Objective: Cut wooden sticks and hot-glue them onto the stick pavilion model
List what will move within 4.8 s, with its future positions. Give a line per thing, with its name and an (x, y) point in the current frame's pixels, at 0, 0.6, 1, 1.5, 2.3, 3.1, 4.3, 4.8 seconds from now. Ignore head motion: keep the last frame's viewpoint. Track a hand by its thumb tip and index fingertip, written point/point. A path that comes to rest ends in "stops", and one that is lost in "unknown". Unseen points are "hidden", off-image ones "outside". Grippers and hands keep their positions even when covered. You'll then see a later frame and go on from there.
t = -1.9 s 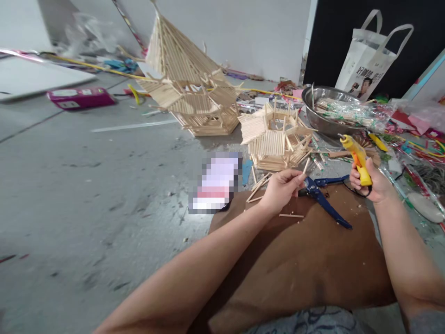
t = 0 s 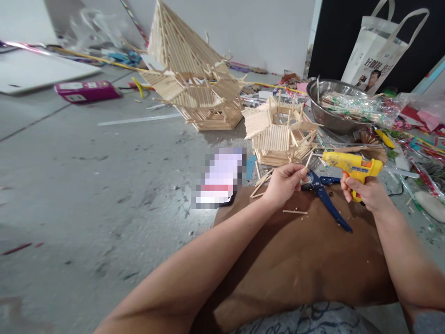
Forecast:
yellow hot glue gun: (353, 167) (349, 169) (349, 169) (347, 169) (321, 146) (314, 145) (315, 148) (316, 148)
short wooden stick: (308, 161) (307, 161) (298, 152) (291, 146) stops
left hand: (310, 169)/(307, 177) (310, 169)/(307, 177) (301, 160)/(299, 167) (294, 153)/(293, 160) (287, 152)/(287, 158) stops
right hand: (345, 179)/(344, 178) (341, 181)/(343, 183) (343, 181)/(342, 181) (342, 181)/(341, 182) (317, 158)/(323, 162) (311, 156)/(324, 168) (312, 161)/(331, 177) (312, 161)/(327, 172)

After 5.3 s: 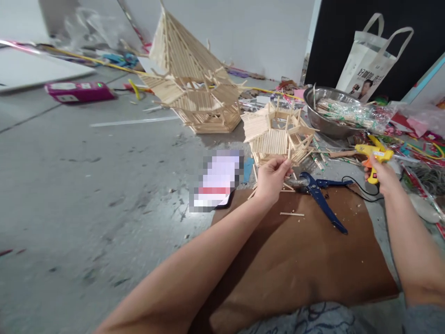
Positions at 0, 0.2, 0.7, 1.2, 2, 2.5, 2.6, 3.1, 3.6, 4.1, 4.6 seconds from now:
yellow hot glue gun: (373, 157) (368, 161) (361, 163) (364, 167) stops
left hand: (292, 160)/(291, 167) (294, 158)/(292, 165) (292, 155)/(289, 163) (291, 152)/(288, 161) (290, 150)/(286, 160) (291, 150)/(286, 160) (290, 153)/(286, 160) (286, 154)/(284, 160) (286, 153)/(284, 160) (285, 155)/(283, 161) (286, 177)/(291, 175)
right hand: (369, 156)/(365, 164) (366, 156)/(361, 168) (361, 157)/(366, 166) (325, 154)/(328, 158) (295, 156)/(289, 150) (294, 155)/(287, 146) (293, 155)/(287, 144) (290, 153)/(288, 145) (290, 153)/(288, 145) (290, 154)/(290, 143) (315, 184)/(315, 185)

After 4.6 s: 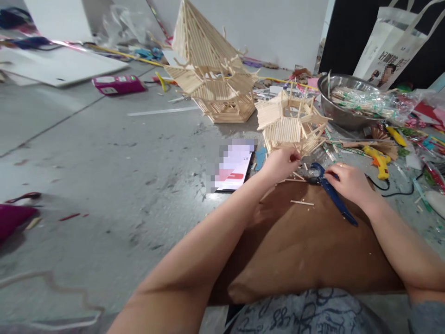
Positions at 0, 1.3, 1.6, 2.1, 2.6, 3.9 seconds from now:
short wooden stick: (302, 202) (302, 202) (308, 206) (311, 207) (312, 189) (302, 143)
left hand: (297, 166)/(301, 165) (303, 204)/(301, 204) (303, 206)/(302, 206) (305, 210)/(305, 206) (310, 194)/(309, 195) (303, 149)/(305, 161)
right hand: (325, 175)/(325, 176) (317, 201)/(312, 203) (315, 202)/(314, 203) (314, 197)/(314, 200) (321, 186)/(316, 186) (322, 186)/(318, 186)

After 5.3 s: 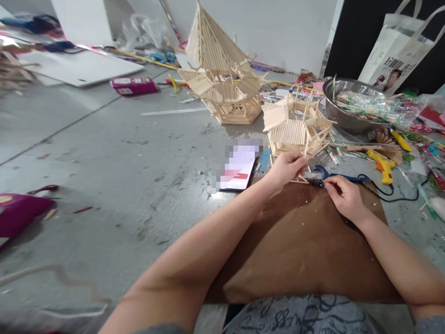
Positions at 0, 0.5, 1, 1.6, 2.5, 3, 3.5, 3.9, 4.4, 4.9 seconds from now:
short wooden stick: (307, 148) (331, 174) (332, 177) (305, 143) (306, 142) (305, 141) (306, 142) (306, 142) hidden hidden
left hand: (310, 157)/(305, 169) (329, 187)/(319, 196) (327, 183)/(322, 196) (307, 148)/(310, 157) (310, 148)/(310, 158) (310, 150)/(310, 157) (309, 150)/(311, 157) (307, 154)/(309, 161) (322, 185)/(324, 180) (316, 192)/(316, 192)
right hand: (327, 187)/(323, 186) (335, 178)/(335, 168) (337, 175)/(336, 170) (322, 160)/(321, 160) (306, 144)/(309, 151) (305, 145)/(310, 151) (305, 146)/(307, 151) (304, 148)/(308, 153) (326, 186)/(323, 188) (329, 190)/(325, 191)

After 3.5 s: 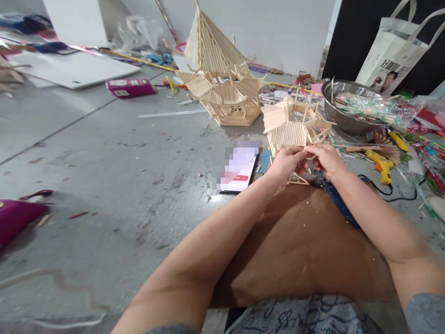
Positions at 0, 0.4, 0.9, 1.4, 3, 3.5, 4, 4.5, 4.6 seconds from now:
blue cutting pliers: (332, 189) (332, 189) (332, 189) (332, 189) (347, 180) (347, 171) (327, 186) stops
short wooden stick: (306, 143) (306, 143) hidden hidden (323, 195) (314, 179) (313, 180) (315, 185) (315, 185)
left hand: (309, 151)/(311, 157) (307, 155)/(310, 162) (323, 185)/(324, 181) (316, 192)/(317, 193) (321, 199)/(319, 207) (316, 185)/(314, 191) (316, 186)/(309, 194) (319, 189)/(310, 200) (319, 189)/(310, 199)
right hand: (306, 147)/(308, 152) (305, 149)/(308, 154) (327, 186)/(323, 189) (329, 191)/(325, 191) (343, 208)/(342, 193) (340, 195)/(348, 175) (337, 204)/(335, 182) (337, 207)/(332, 184) (337, 207)/(332, 185)

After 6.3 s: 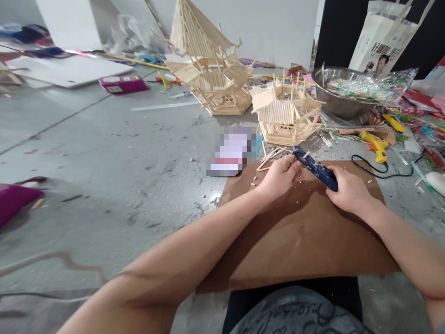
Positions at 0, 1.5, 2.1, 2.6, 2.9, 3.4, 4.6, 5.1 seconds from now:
left hand: (307, 160)/(298, 173) (309, 165)/(302, 172) (305, 164)/(306, 169) (304, 164)/(304, 170) (305, 161)/(307, 169) (312, 164)/(305, 172) stops
right hand: (329, 187)/(326, 172) (332, 190)/(323, 165) (332, 188)/(323, 163) (331, 187)/(323, 163) (330, 186)/(325, 163) (332, 187)/(323, 165) (331, 188)/(323, 167) (328, 187)/(325, 173)

